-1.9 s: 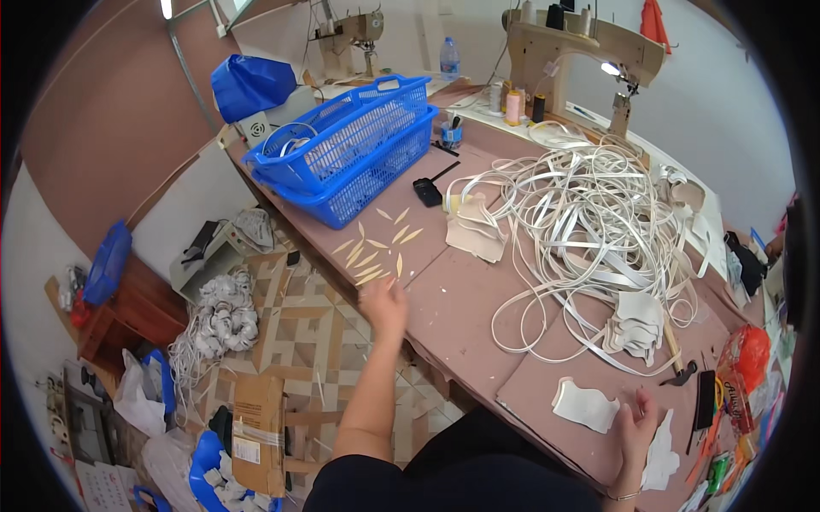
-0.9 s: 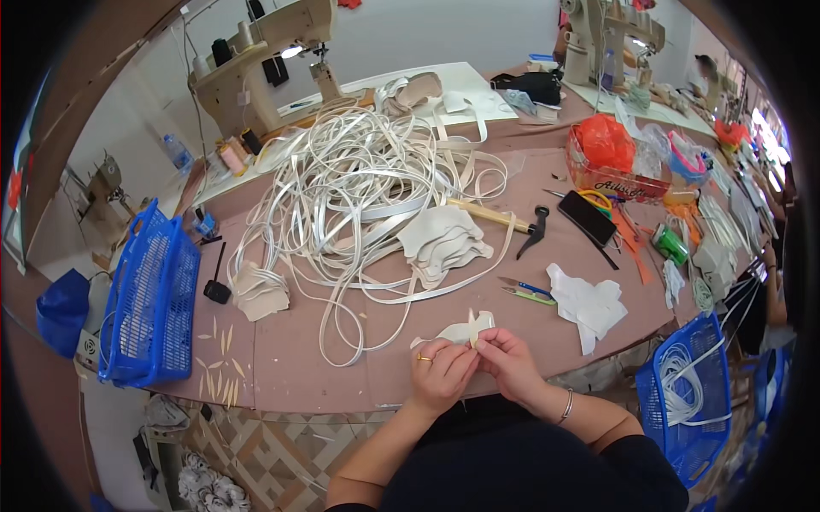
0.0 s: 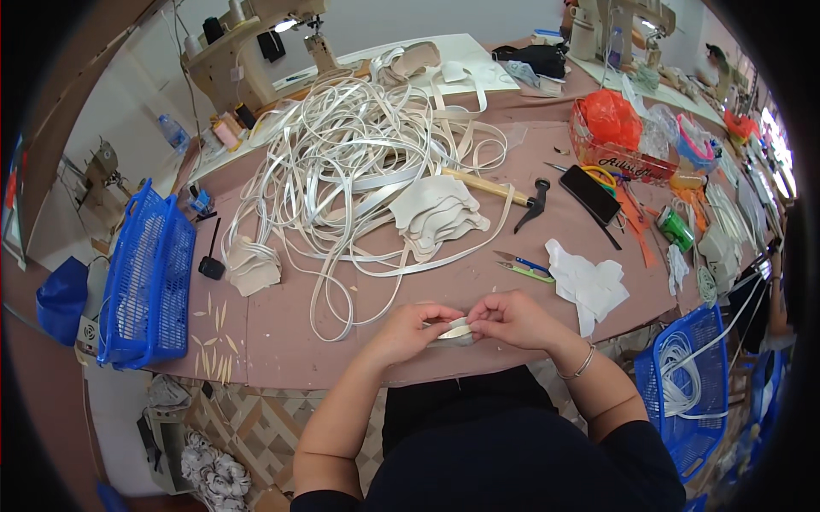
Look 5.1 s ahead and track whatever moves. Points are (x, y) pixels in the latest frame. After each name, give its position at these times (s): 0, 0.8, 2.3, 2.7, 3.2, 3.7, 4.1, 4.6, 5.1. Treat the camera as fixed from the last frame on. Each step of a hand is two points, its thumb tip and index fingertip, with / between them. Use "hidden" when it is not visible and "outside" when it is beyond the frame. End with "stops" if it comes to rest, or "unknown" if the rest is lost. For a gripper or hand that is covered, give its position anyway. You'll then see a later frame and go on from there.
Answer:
pale yellow tapered foam strip: (455, 332) (458, 329) (459, 328) (460, 326) (459, 326) (465, 323) stops

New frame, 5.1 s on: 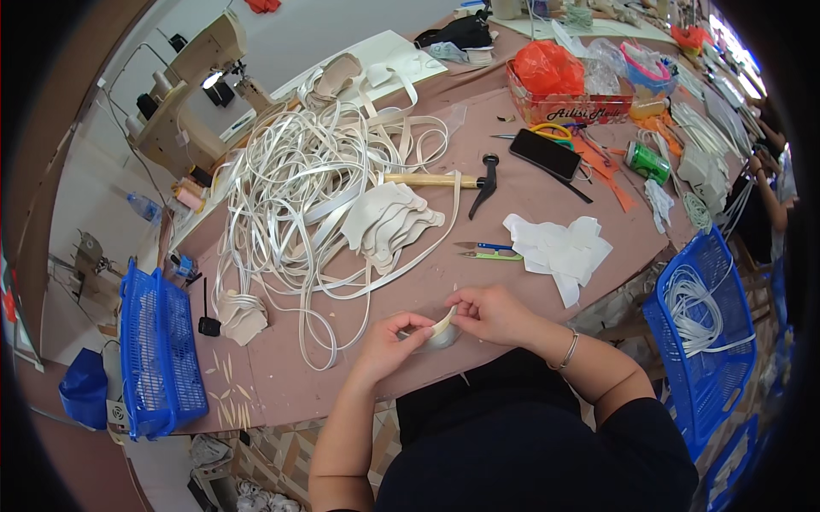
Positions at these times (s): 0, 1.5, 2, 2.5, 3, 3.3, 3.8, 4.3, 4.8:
pale yellow tapered foam strip: (443, 321) (419, 311) (421, 318) (412, 316) (415, 323) (416, 319) (414, 315) (409, 310) (409, 310)
beige leather shoe heel piece: (442, 334) (368, 339) (366, 345) (374, 353) (377, 359) (375, 355) (383, 351) (400, 330) (400, 330)
left hand: (431, 333)/(432, 326) (407, 317)/(402, 313) (410, 320)/(406, 317) (406, 330)/(396, 318) (406, 328)/(401, 324) (384, 324)/(368, 316) (408, 325)/(392, 305) (384, 334)/(365, 325) (394, 335)/(397, 333)
right hand: (458, 322)/(453, 311) (431, 319)/(426, 308) (430, 328)/(424, 316) (427, 319)/(426, 313) (428, 325)/(427, 316) (429, 322)/(428, 317) (428, 314)/(425, 308) (484, 284)/(478, 280) (567, 205)/(562, 202)

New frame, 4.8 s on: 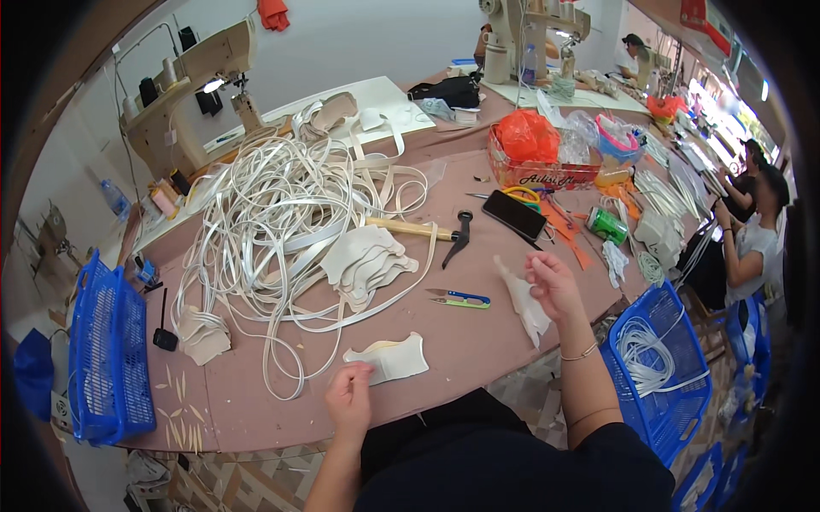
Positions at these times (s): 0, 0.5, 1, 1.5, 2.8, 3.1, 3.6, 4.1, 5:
pale yellow tapered foam strip: (381, 346) hidden hidden hidden (376, 330) (387, 340) (389, 346) (388, 347) (376, 351)
beige leather shoe heel piece: (388, 360) (388, 360) (388, 360) (388, 360) (386, 338) (382, 343) (379, 339) (379, 337) (368, 337)
glossy white heel stiffener: hidden hidden (510, 284) (580, 259) (433, 347) (423, 345) (418, 349) (416, 350) (399, 349)
left hand: (365, 368)/(367, 367) (458, 278)/(452, 269) (486, 277)/(480, 271) (471, 282)/(469, 268) (398, 351)/(384, 310) (401, 357)/(388, 316) (399, 364)/(388, 322) (399, 365)/(386, 323) (395, 352)/(385, 330)
right hand: (534, 261)/(529, 258) (478, 285)/(487, 279) (498, 289)/(498, 293) (604, 266)/(597, 261) (434, 339)/(431, 317) (424, 340)/(423, 318) (420, 344)/(424, 325) (418, 345)/(421, 325) (412, 354)/(414, 335)

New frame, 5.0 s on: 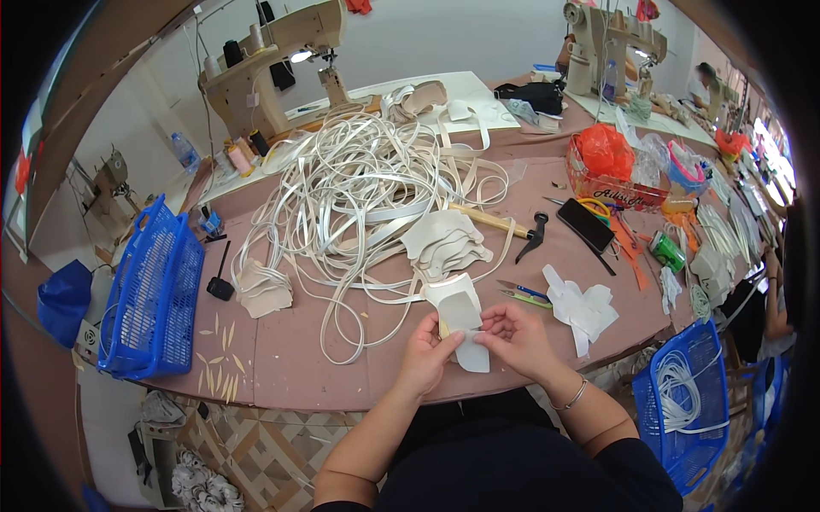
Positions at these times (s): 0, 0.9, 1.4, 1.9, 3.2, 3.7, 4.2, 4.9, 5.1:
pale yellow tapered foam strip: (445, 329) (437, 323) (444, 327) hidden (455, 313) (446, 302) (437, 292) hidden hidden
beige leather shoe heel piece: (452, 307) (440, 303) (454, 304) (450, 308) (468, 310) (467, 309) (448, 298) (450, 290) (442, 294)
glossy white heel stiffener: (465, 332) (458, 324) (466, 329) (459, 317) (473, 314) (468, 318) (458, 296) (462, 291) (466, 292)
left hand: (461, 334)/(454, 312) (455, 322)/(442, 302) (460, 322)/(451, 309) (459, 320)/(448, 307) (469, 331)/(467, 321) (456, 321)/(455, 319) (437, 311)/(427, 298) (438, 300)/(434, 289) (423, 300)/(431, 288)
right hand: (478, 338)/(482, 320) (469, 338)/(476, 316) (467, 326)/(474, 311) (461, 314)/(464, 302) (472, 305)/(471, 294) (470, 310)/(469, 300) (490, 319)/(483, 299) (472, 287)/(464, 290) (480, 283)/(473, 282)

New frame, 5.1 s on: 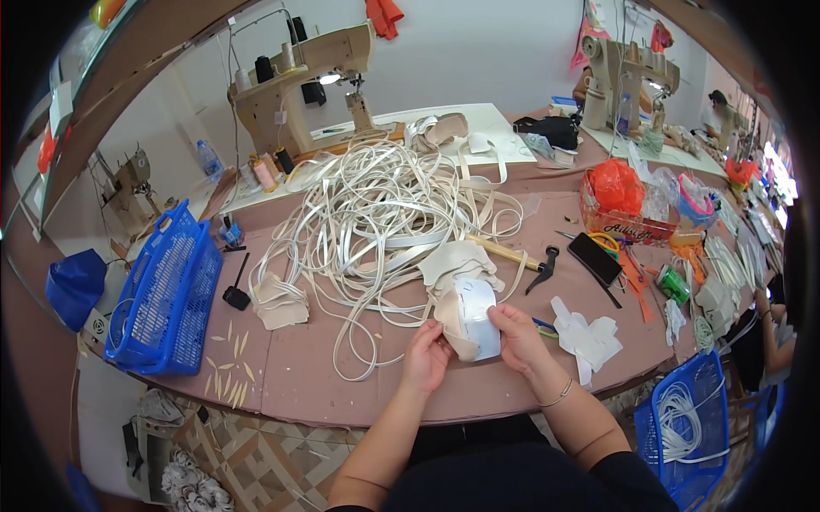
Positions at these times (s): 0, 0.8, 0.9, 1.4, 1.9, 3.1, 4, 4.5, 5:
beige leather shoe heel piece: (455, 320) (461, 326) (465, 322) (463, 325) (464, 308) (478, 344) (469, 346) stops
glossy white heel stiffener: (478, 319) (483, 326) (487, 322) (483, 323) (463, 297) hidden hidden hidden hidden
left hand: (437, 324)/(444, 314) (457, 332)/(453, 313) (466, 334)/(451, 314) (463, 329)/(449, 305) (456, 339)/(457, 301) (461, 360)/(453, 324) (456, 369)/(458, 349) (460, 360)/(450, 366) (460, 362)/(451, 369)
right hand: (491, 311)/(485, 310) (487, 323)/(485, 313) (486, 323)/(488, 314) (478, 334)/(481, 322) (501, 324)/(506, 300) (478, 348)/(485, 340) (473, 352)/(479, 341) stops

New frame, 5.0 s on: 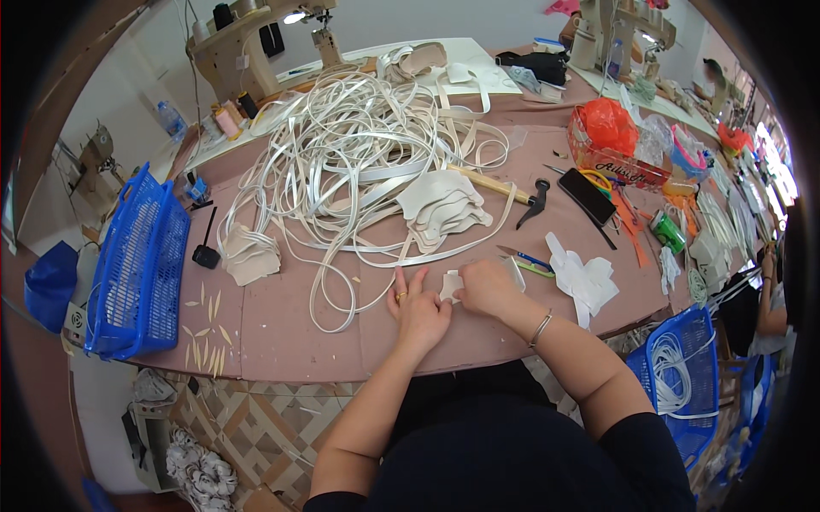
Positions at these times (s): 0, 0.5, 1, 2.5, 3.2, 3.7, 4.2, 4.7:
beige leather shoe heel piece: (455, 285) (453, 284) (439, 290) (455, 284) (470, 281) (474, 282) (469, 284) (470, 272)
left hand: (448, 305)/(438, 312) (466, 329)/(455, 298) (474, 338)/(449, 304) (479, 332)/(470, 299) (484, 328)/(474, 298) (482, 326)/(473, 298) (481, 325)/(473, 300) (486, 318)/(474, 289)
right hand: (459, 297)/(467, 282) (457, 297)/(464, 282) (450, 297)/(450, 285) (475, 293)/(477, 281) (506, 303)/(496, 272) (521, 295)/(510, 285) (488, 296)/(489, 283) (487, 277)/(493, 265)

